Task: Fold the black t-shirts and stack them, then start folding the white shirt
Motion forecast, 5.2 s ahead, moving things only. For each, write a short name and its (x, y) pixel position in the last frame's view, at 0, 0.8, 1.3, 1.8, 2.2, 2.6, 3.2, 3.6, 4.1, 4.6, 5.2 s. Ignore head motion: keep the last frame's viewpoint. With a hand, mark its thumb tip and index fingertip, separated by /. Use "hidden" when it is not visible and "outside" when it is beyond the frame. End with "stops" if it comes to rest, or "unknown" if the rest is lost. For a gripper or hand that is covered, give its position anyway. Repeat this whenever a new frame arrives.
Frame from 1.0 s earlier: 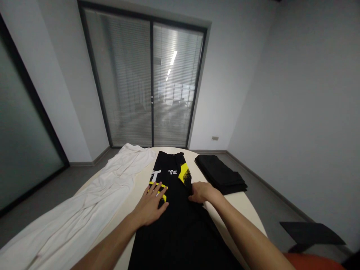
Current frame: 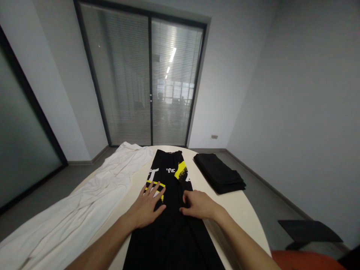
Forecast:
left hand: (165, 206)/(166, 189) (183, 235)/(198, 229) (193, 229)/(194, 229) (175, 219)/(182, 217) (178, 229)/(194, 228) (184, 236)/(192, 240) outside/(188, 264) outside (189, 268)/(188, 266) (176, 214)/(182, 208) (177, 211)/(182, 206)
right hand: (182, 211)/(185, 204) (191, 206)/(185, 198) (191, 202)/(190, 199) (190, 197)/(189, 197) (186, 191)/(179, 183) (182, 184)/(178, 183) (182, 196)/(174, 190) (189, 189)/(187, 186) (189, 186)/(186, 181) (188, 187)/(186, 180) (190, 202)/(189, 184)

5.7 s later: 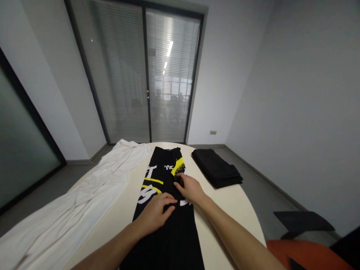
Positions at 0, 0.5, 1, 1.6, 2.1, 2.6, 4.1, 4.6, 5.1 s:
left hand: (174, 207)/(179, 204) (172, 203)/(178, 202) (168, 197)/(171, 200) (168, 205)/(171, 203) (166, 205)/(173, 205) (168, 207)/(171, 207) (170, 212)/(176, 208) (169, 224)/(174, 227) (176, 228)/(181, 228)
right hand: (176, 182)/(177, 176) (175, 169)/(174, 168) (170, 168)/(170, 163) (168, 170)/(165, 167) (170, 169)/(169, 168) (168, 170)/(168, 168) (175, 178)/(171, 176) (176, 190)/(171, 181) (176, 191)/(169, 184)

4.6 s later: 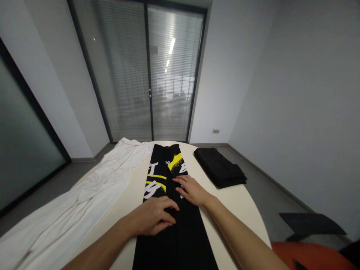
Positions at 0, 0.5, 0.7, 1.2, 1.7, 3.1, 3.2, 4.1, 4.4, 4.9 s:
black t-shirt with yellow and white print: (170, 194) (169, 194) (169, 195) (169, 194) (169, 194) (169, 194) (168, 194) (167, 211) (168, 211) (168, 204)
left hand: (169, 225)/(175, 228) (177, 229)/(182, 229) (174, 233)/(181, 232) (174, 253)/(181, 249) outside (152, 185)/(155, 182) (153, 185)/(155, 183) (166, 194)/(172, 184) stops
right hand: (177, 189)/(172, 180) (177, 191)/(170, 184) (177, 192)/(169, 188) (175, 190)/(170, 189) (174, 193)/(168, 188) (174, 261)/(166, 245) (173, 269)/(166, 256) unknown

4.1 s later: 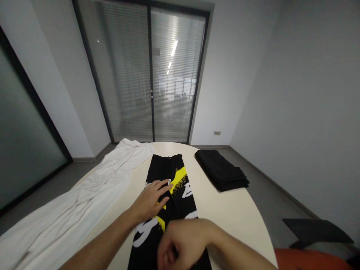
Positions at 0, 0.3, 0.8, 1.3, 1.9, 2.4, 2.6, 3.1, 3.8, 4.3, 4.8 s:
black t-shirt with yellow and white print: (168, 214) (168, 214) (169, 207) (169, 206) (169, 207) (168, 208) (168, 209) (167, 214) (171, 201) stops
left hand: (166, 197)/(173, 186) (168, 198)/(175, 190) (167, 199)/(173, 188) (165, 199)/(173, 185) (166, 199)/(174, 184) (166, 199)/(173, 185) (166, 200)/(173, 186) (154, 184)/(157, 178) (153, 172)/(156, 169) (162, 193)/(166, 189) (161, 199)/(167, 196)

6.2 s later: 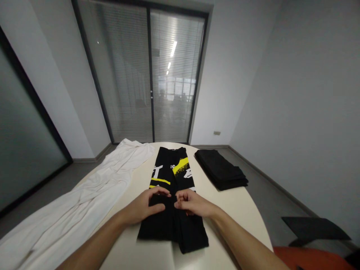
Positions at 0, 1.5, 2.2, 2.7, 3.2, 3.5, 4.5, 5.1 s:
black t-shirt with yellow and white print: (173, 193) (174, 187) (173, 187) (173, 187) (173, 202) (173, 206) (173, 197) (174, 198)
left hand: (163, 205)/(169, 196) (166, 194)/(169, 187) (153, 195)/(151, 186) (150, 200)/(145, 202) (146, 223)/(138, 227) (147, 227)/(143, 225) (157, 188)/(157, 177) (151, 195)/(147, 191)
right hand: (172, 207)/(181, 207) (177, 204)/(173, 187) (176, 200)/(176, 185) (186, 196)/(189, 188) (194, 213)/(193, 207) (197, 219)/(196, 214) (192, 187)/(187, 180) (192, 197)/(202, 202)

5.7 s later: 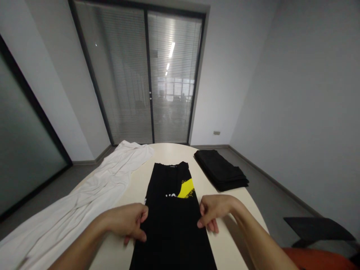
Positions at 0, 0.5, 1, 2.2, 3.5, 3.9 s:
black t-shirt with yellow and white print: (172, 213) (171, 215) (171, 216) (171, 198) stops
left hand: (144, 237)/(143, 222) (152, 209)/(152, 202) (150, 211)/(149, 206) (155, 165)/(153, 157) (162, 172)/(161, 166) (160, 172)/(159, 166)
right hand: (198, 228)/(209, 228) (190, 205)/(189, 201) (190, 213)/(184, 205) (186, 164)/(185, 158) (177, 170)/(178, 165) (165, 181)/(166, 170)

